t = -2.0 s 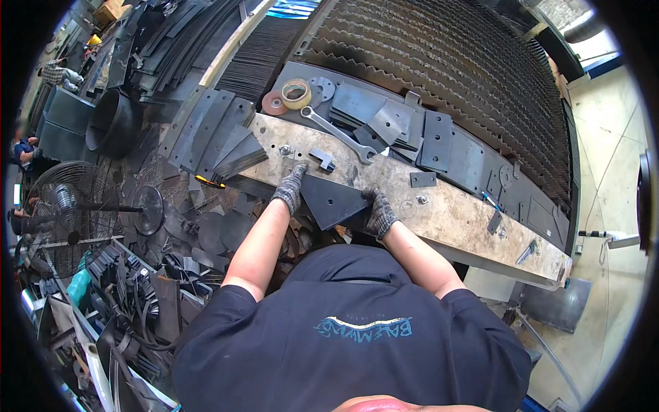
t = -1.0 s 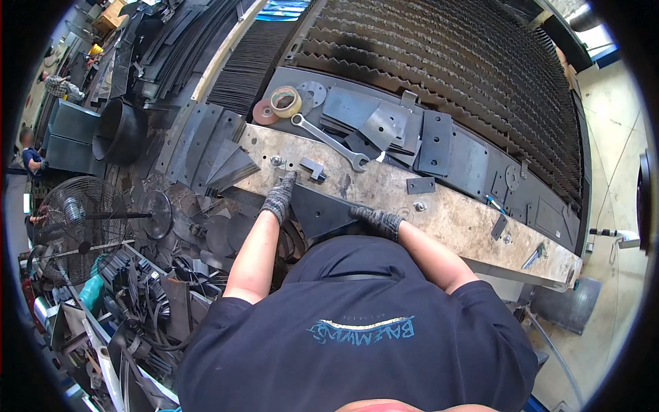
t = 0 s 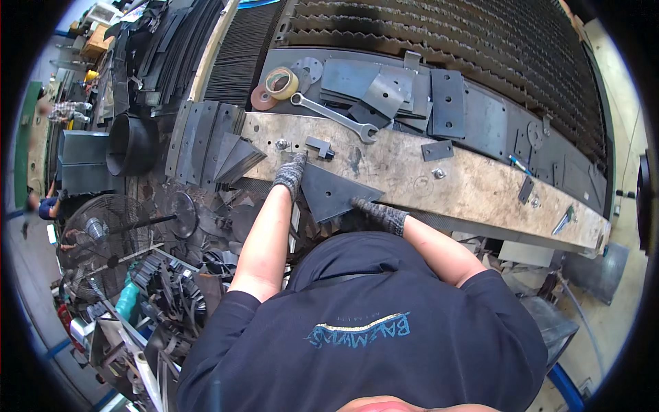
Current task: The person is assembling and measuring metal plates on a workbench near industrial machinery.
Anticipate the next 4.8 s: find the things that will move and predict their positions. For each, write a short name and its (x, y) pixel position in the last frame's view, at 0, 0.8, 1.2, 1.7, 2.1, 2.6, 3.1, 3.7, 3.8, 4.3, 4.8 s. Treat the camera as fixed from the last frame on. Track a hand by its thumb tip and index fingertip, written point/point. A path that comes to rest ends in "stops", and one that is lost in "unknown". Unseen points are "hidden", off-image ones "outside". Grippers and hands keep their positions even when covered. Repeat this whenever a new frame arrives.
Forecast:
stack of triangular steel plates: (329, 194) (326, 190) (324, 193) (316, 183) (319, 189) (321, 177) (329, 168) (334, 157) (336, 158) (329, 157) (319, 155)
left hand: (305, 150)/(303, 166) (325, 187)/(338, 195) (330, 189)/(342, 192) (337, 187)/(357, 193) (338, 187)/(352, 195) (351, 189)/(346, 187) (335, 183)/(344, 186) (348, 169)/(344, 179) (359, 172)/(353, 183) (343, 184)/(334, 190) (339, 179)/(333, 178)
right hand: (352, 197)/(342, 205) (341, 187)/(329, 193) (345, 205)/(348, 206) (353, 199)/(338, 166) (355, 194)/(336, 168) (355, 186)/(341, 159) (363, 175)/(348, 150) (410, 203)/(416, 177) (411, 207)/(417, 183) (345, 149)/(347, 124) (339, 153)/(346, 133)

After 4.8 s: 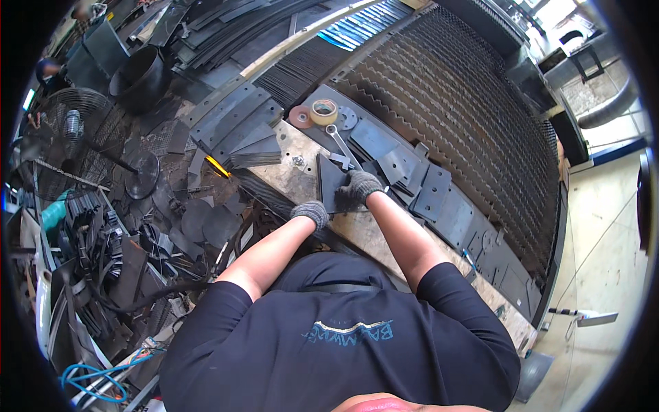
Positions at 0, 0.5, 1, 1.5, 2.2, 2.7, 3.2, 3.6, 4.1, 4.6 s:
stack of triangular steel plates: (334, 183) (332, 181) (342, 193) (354, 190) stops
stack of three-hole rectangular plates: (432, 193) (432, 193) (432, 193) (440, 196) (425, 174) (427, 186) (427, 192) (421, 196) (448, 199) (462, 223)
left hand: (327, 214)/(320, 212) (324, 213)/(319, 213) (321, 215)/(310, 212) (295, 269)/(289, 265) (346, 244)/(332, 241) (379, 224)/(369, 230) (402, 218)/(389, 225) (404, 216)/(390, 225) (406, 215)/(391, 221) (430, 200)/(441, 209)
right hand: (340, 192)/(350, 181) (338, 188)/(347, 179) (347, 208)/(362, 191) (439, 208)/(436, 207) (413, 190)/(418, 187) (423, 202)/(425, 205) (440, 180)/(444, 179) (434, 178)/(438, 177) (460, 194)/(461, 194) (488, 222)/(494, 215)

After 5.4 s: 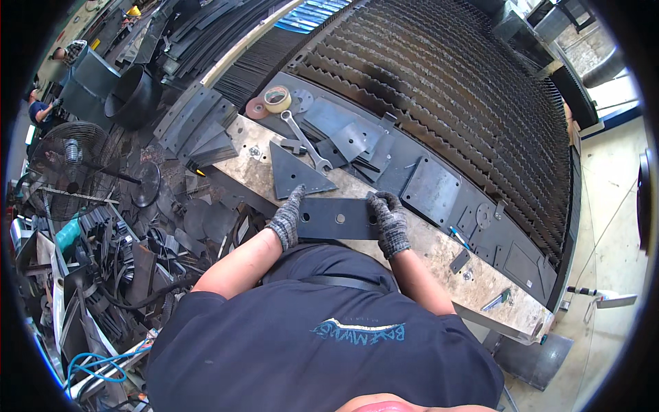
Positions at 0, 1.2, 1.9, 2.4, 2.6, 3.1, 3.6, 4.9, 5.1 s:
stack of three-hole rectangular plates: (339, 218) (301, 182) (297, 180) (300, 182) (298, 181) (293, 180) (296, 179) (290, 178) (297, 186)
left hand: (305, 186)/(319, 200) (274, 145)/(273, 148) (277, 182)/(295, 152) (275, 180)/(302, 155) (273, 180)/(299, 156) (271, 182)/(297, 156) (302, 202)/(295, 174) (306, 168)/(301, 157) (342, 160)/(331, 128)
right hand: (372, 199)/(374, 195) (313, 193)/(333, 181) (305, 204)/(314, 166) (309, 202)/(307, 165) (307, 203)/(306, 165) (304, 207)/(307, 168) (341, 224)/(359, 200) (441, 223)/(446, 219) (441, 224)/(445, 220)

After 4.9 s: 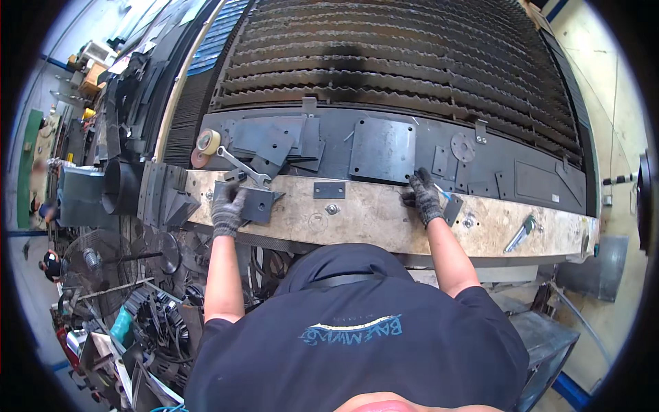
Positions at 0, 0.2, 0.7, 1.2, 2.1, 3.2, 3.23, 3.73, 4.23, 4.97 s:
stack of square one-hole plates: (274, 145) (274, 145) (278, 144) (276, 154) (286, 140) (291, 142) (292, 141) (284, 152) (316, 177) (312, 208)
left hand: (247, 190)/(240, 182) (274, 166)/(252, 144) (280, 165)/(270, 124) (279, 174)/(271, 136) (296, 138)/(279, 116) (304, 131)/(278, 115) (304, 132)/(279, 116) (291, 135)/(280, 132) (295, 157)/(326, 160) (306, 195)/(324, 182)
right hand: (412, 178)/(421, 170) (412, 179)/(420, 171) (411, 181)/(417, 172) (411, 182)/(418, 173) (414, 182)/(417, 175) (413, 181)/(414, 175) (412, 181)/(413, 175) (408, 183)/(410, 175) (349, 209)/(371, 156) (310, 238)/(295, 174)

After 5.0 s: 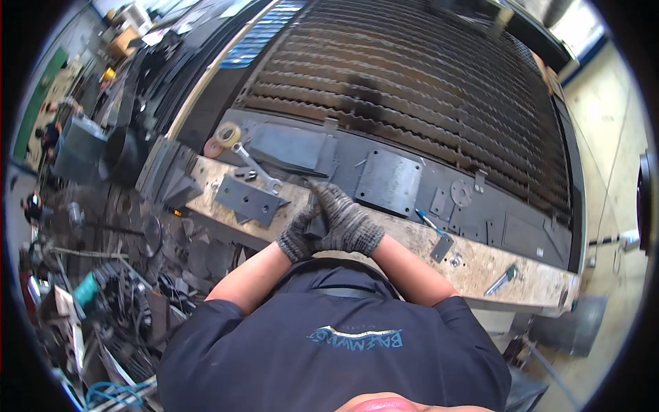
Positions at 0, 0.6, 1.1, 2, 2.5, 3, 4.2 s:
stack of square one-hole plates: (318, 218) (278, 215) (227, 194) (234, 196) (236, 196) (248, 202) (252, 202)
left hand: (315, 206)/(332, 198) (268, 202)/(294, 198) (209, 205)/(219, 203) (216, 207)/(223, 209) (220, 210)/(227, 210) (230, 212)/(233, 205) (244, 220)/(266, 187)
right hand: (312, 245)/(311, 183) (271, 243)/(268, 185) (238, 218)/(241, 175) (243, 216)/(239, 180) (237, 218)/(245, 174) (258, 175)/(279, 143) (333, 211)/(346, 196)

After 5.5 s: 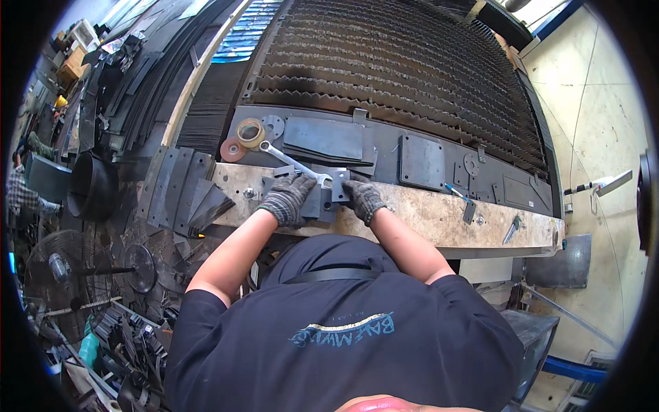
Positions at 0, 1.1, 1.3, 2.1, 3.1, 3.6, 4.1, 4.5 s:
small two-hole steel plate: (341, 187) (323, 199) (322, 199) (334, 200) (324, 207) stops
left hand: (304, 218)/(312, 178) (306, 220)/(320, 178) (310, 218)/(321, 177) (304, 222)/(321, 179) (320, 225)/(323, 186) (320, 244)/(304, 213) (299, 269)/(283, 251) (294, 258)/(282, 246)
right hand: (343, 186)/(341, 179) (319, 207)/(317, 197) (318, 212)/(315, 197) (339, 203)/(337, 192) (364, 172)/(361, 168) (363, 149)/(364, 151) (364, 170)/(364, 171) (353, 169)/(359, 170)

